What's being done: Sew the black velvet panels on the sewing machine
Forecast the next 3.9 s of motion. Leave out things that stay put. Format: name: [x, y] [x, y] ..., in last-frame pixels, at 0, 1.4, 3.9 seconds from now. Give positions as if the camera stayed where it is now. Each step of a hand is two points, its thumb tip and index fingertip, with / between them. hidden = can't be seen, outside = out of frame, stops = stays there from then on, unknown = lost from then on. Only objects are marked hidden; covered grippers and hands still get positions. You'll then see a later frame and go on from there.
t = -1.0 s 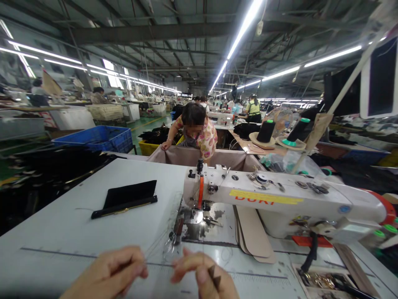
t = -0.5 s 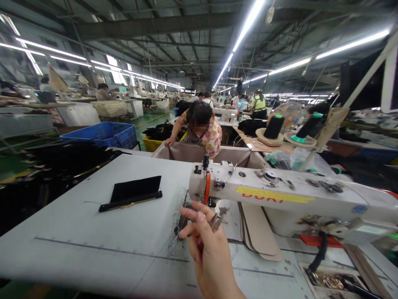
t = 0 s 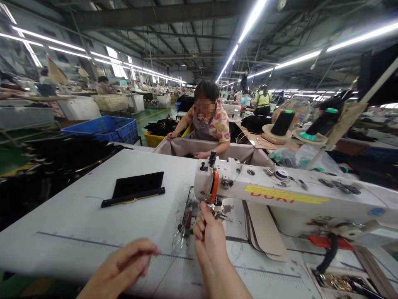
pink-handled thread snips: [210, 213] [214, 242] [246, 256]
black sewing thread: [175, 256] [197, 232] hidden
right hand: [204, 204]/[206, 213] [198, 237]/[200, 246] [247, 267]/[238, 246]

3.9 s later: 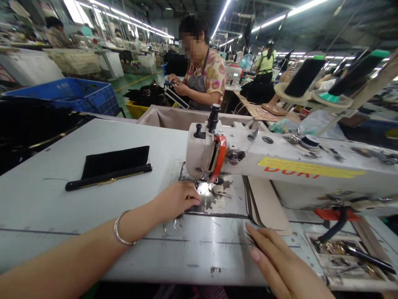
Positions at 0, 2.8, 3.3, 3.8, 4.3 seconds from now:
pink-handled thread snips: [248, 235] hidden [209, 196] [204, 193] [209, 193]
left hand: [200, 202]/[202, 206] [191, 187]/[195, 188] stops

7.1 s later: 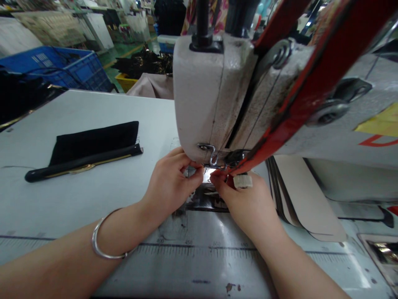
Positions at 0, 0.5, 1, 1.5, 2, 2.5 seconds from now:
left hand: [199, 168]/[203, 170] [199, 169]/[203, 171] [200, 169]/[203, 170] [200, 169]/[199, 170] [199, 168]/[195, 173] [198, 168]/[190, 178]
right hand: [221, 181]/[222, 186] [220, 181]/[218, 184] [217, 173]/[218, 177] [217, 172]/[218, 176] [216, 171]/[215, 171] [216, 172]/[214, 167]

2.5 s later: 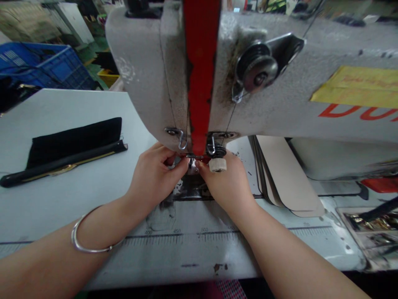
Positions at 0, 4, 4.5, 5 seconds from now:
right hand: [202, 162]/[200, 158] [202, 163]/[201, 163] [203, 163]/[201, 163] [199, 166]/[198, 167]

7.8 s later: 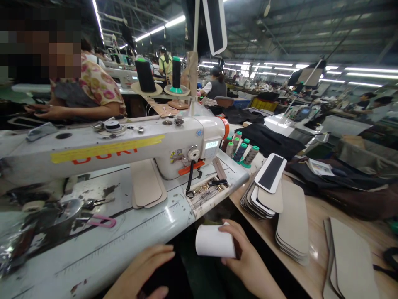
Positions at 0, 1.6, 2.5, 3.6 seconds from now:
piece of white tissue: hidden [100, 268] hidden [73, 208]
left hand: [172, 293]/[176, 247] [87, 246]/[101, 245] [41, 220]/[46, 222] [27, 220]/[30, 223]
right hand: [229, 259]/[220, 232] [204, 222]/[207, 225] unknown

